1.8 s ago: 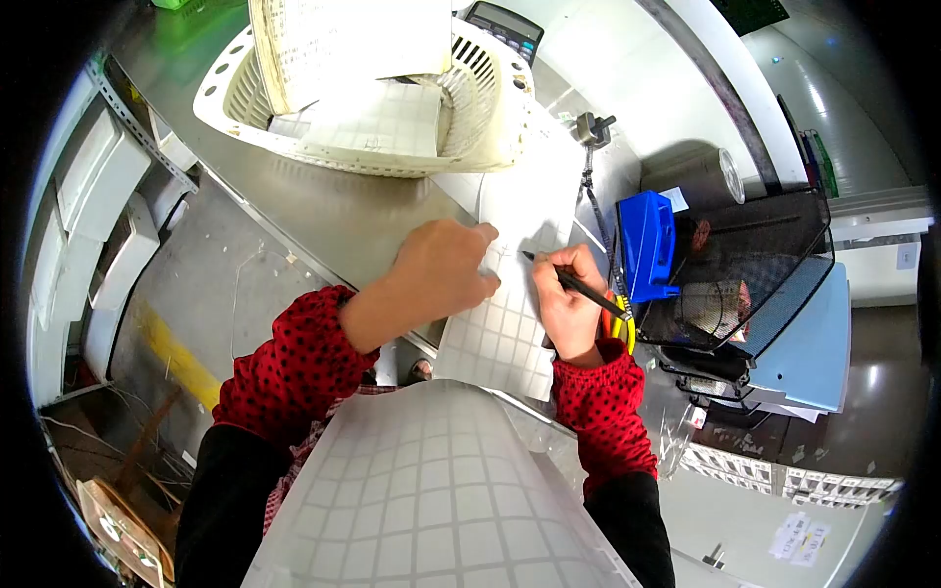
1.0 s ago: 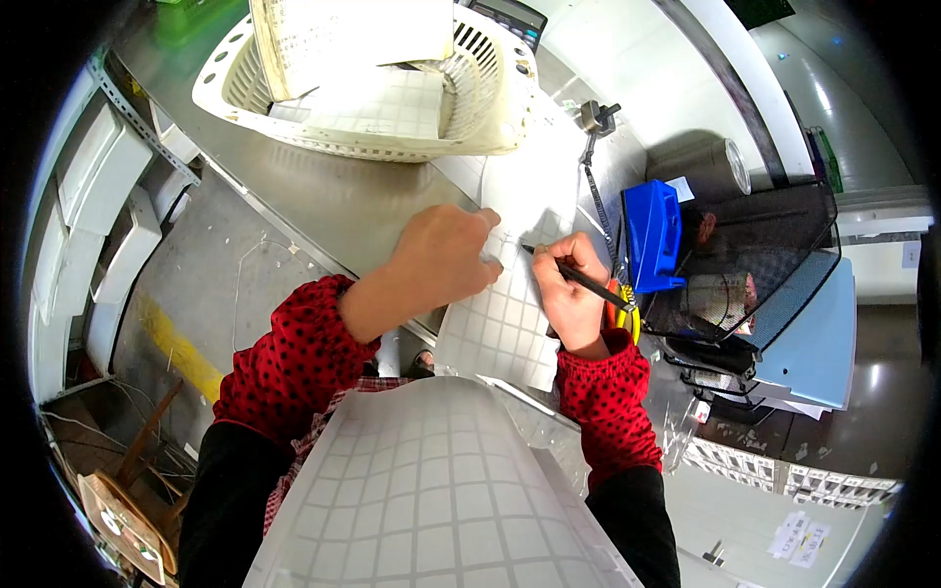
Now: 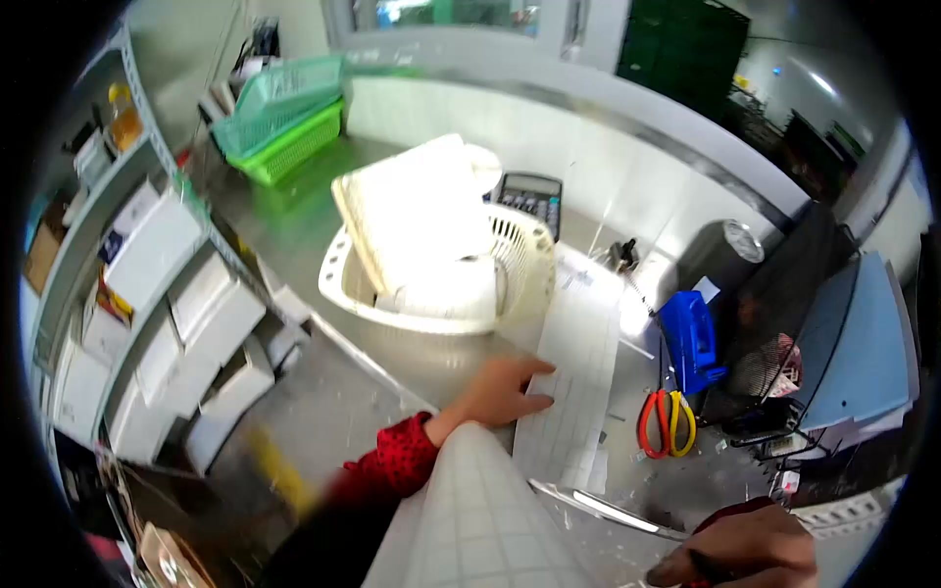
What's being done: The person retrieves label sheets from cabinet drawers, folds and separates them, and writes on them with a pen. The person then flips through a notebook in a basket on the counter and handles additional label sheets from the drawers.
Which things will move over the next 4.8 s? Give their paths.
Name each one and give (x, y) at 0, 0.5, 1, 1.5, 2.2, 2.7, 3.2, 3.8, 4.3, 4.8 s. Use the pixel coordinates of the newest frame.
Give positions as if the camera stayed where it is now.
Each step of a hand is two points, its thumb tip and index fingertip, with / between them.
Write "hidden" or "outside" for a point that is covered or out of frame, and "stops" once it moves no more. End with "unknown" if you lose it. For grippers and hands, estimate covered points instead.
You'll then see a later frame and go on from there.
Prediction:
black pen: (716, 421) hidden (664, 557) (788, 536) (866, 466) (652, 551) (806, 546) (635, 540) (647, 399) (629, 397)
large label sheet: (470, 522) (665, 450) (631, 411) (761, 348) (774, 331) (630, 403) (748, 307) (591, 424) (572, 406) (570, 407)
narrow label sheet: (570, 390) (561, 392) (550, 394) (567, 406) (568, 403) (550, 399) (570, 398) hidden hidden hidden
left hand: (547, 403)/(548, 367) (547, 420)/(543, 407) (528, 384)/(540, 407) (534, 378)/(540, 406) (536, 375)/(543, 405) (526, 363)/(542, 400) (531, 366)/(540, 403) (526, 355)/(547, 375) (526, 392)/(526, 396) (515, 387)/(514, 394)

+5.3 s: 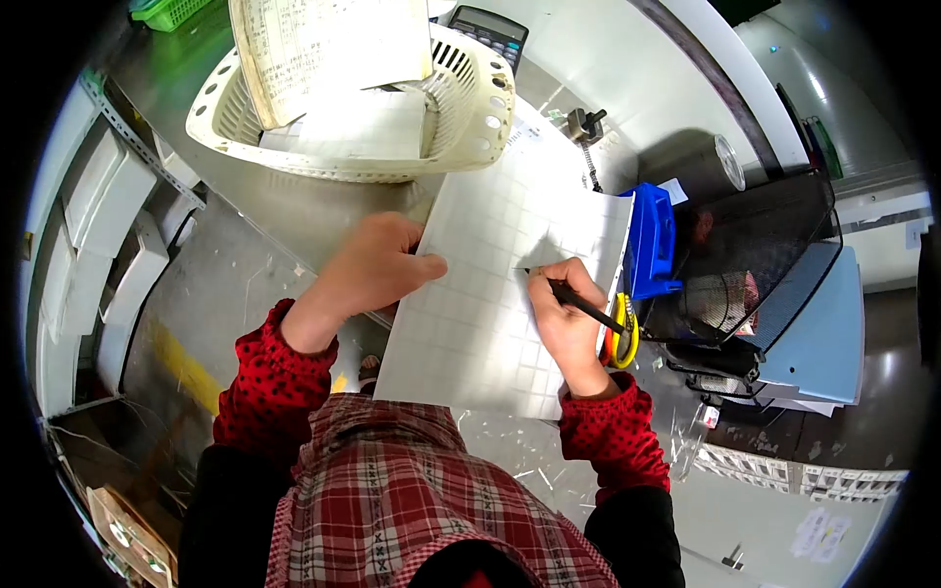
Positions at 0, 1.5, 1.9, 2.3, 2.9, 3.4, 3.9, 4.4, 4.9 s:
black pen: (578, 301) (590, 307) (591, 307) (590, 314) (671, 266) (615, 235) (548, 204) stops
large label sheet: (500, 287) (498, 295) (498, 295) (497, 293) (615, 356) (774, 451) (490, 389) (475, 349) (465, 343)
narrow label sheet: hidden hidden hidden hidden hidden hidden (351, 404) (362, 385) (368, 401)
left hand: (434, 265)/(425, 270) (437, 263)/(429, 269) (435, 262)/(424, 273) (436, 263)/(427, 271) (515, 416)/(491, 406) (455, 526)/(543, 562) (347, 351)/(356, 334) (344, 335)/(350, 323) (347, 348)/(364, 330)
right hand: (535, 274)/(542, 283) (550, 284)/(557, 294) (546, 282)/(554, 292) (545, 291)/(558, 300) (718, 255)/(664, 259) (741, 340)/(699, 252) (596, 408)/(593, 382) (567, 404)/(560, 371) (581, 430)/(561, 386)

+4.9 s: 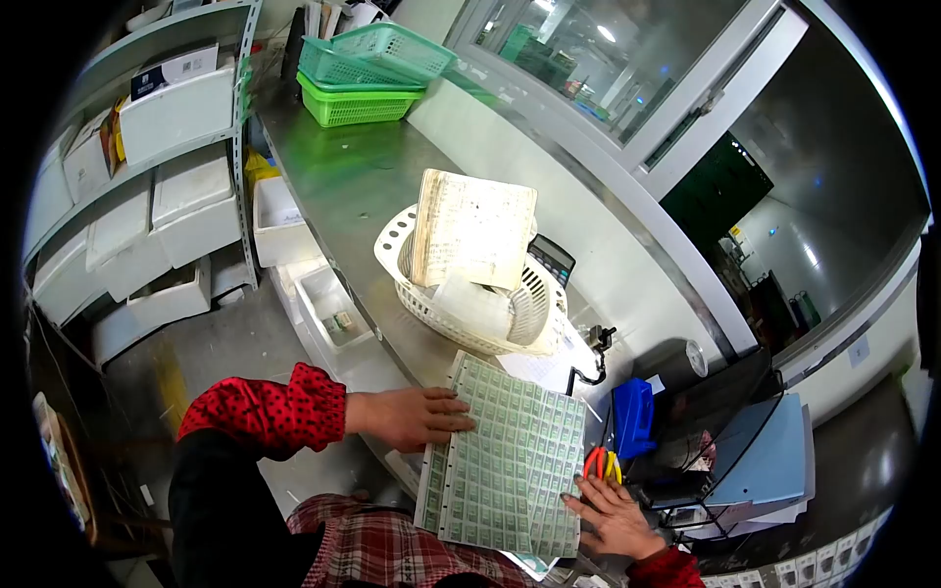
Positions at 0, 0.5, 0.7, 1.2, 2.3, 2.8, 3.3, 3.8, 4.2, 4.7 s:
large label sheet: (510, 459) (508, 452) (510, 456) (500, 453) (496, 460) (504, 463) (501, 468) (507, 465) (536, 429) (524, 441)
narrow label sheet: (429, 485) (426, 480) (426, 483) (421, 483) (412, 482) (411, 468) (409, 456) (407, 452) hidden hidden
left hand: (425, 445)/(445, 436) (429, 439)/(440, 430) (432, 439)/(444, 433) (432, 441)/(448, 433) (439, 443)/(463, 438) (436, 436)/(463, 432) (442, 438)/(466, 426) (441, 438)/(465, 430) (463, 411)/(469, 400) (451, 424)/(455, 390)
right hand: (577, 533)/(567, 497) (585, 506)/(576, 487) (591, 509)/(576, 491) (505, 462)/(496, 432) (505, 464)/(500, 434) (593, 505)/(584, 475) (550, 544)/(558, 509) (560, 526)/(559, 509) (581, 491)/(588, 480) (557, 500)/(571, 480)

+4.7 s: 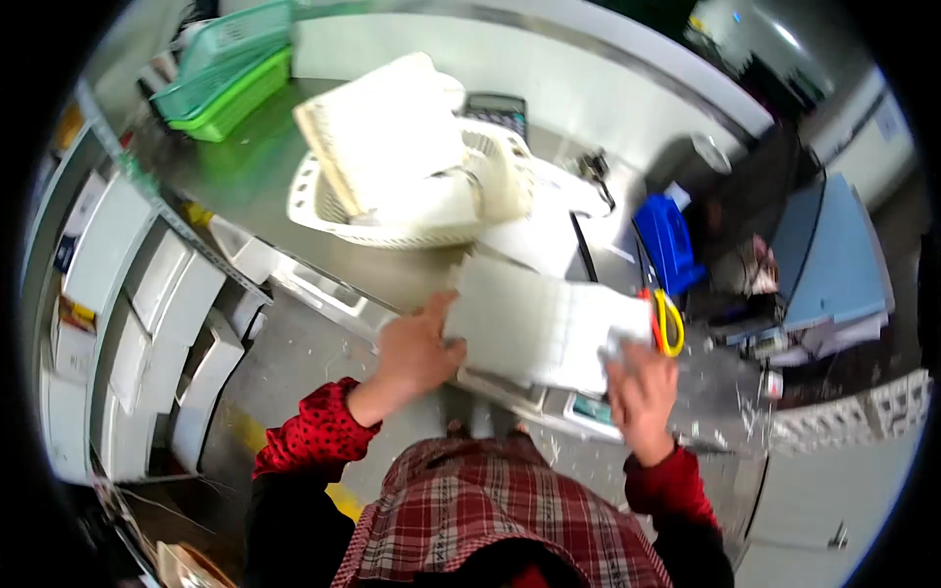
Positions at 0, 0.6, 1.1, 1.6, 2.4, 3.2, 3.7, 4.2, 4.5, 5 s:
large label sheet: (544, 326) (532, 330) (527, 323) (571, 301) (398, 93) (344, 167) (336, 175) stops
worn handwritten notebook: (382, 132) (382, 132) (382, 132) (382, 132) (382, 133) (361, 68) (391, 129) stops
left hand: (456, 343)/(444, 303) (488, 377)/(508, 342) (482, 376)/(495, 345) (495, 354)/(513, 308) (329, 123)/(319, 118) (292, 42)/(296, 43) (346, 101)/(342, 98) (422, 229)/(421, 192) (508, 297)/(510, 267) (521, 303)/(521, 262)
right hand: (611, 379)/(615, 353) (591, 402)/(583, 376) (586, 375)/(574, 346) (698, 333)/(690, 305) (548, 133)/(494, 89) (370, 224)/(371, 183) (409, 172)/(409, 150) (477, 228)/(477, 197) (586, 219)/(598, 217) (614, 272)/(632, 273)

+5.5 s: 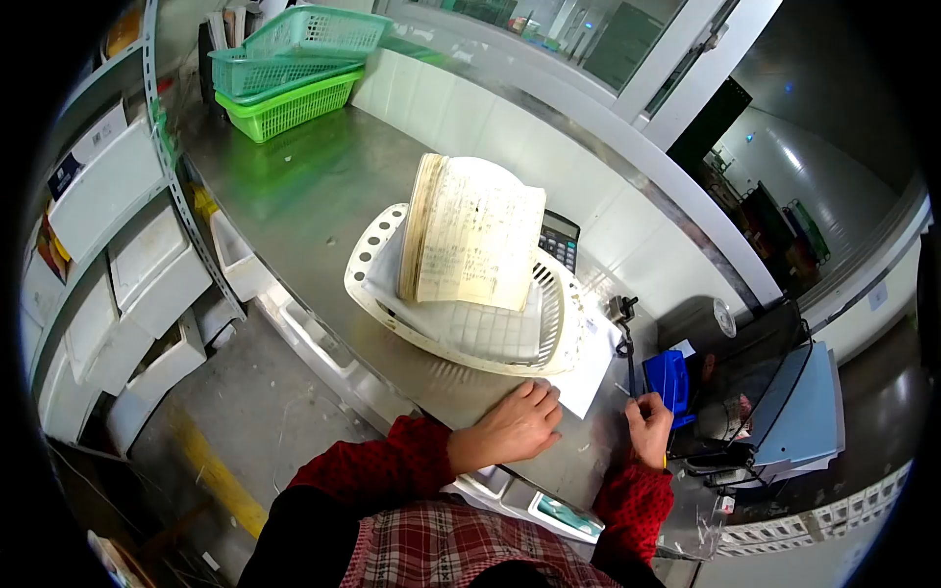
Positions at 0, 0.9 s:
black pen: (632, 385) (654, 384)
right hand: (634, 401)/(637, 404) (666, 411)/(652, 381)

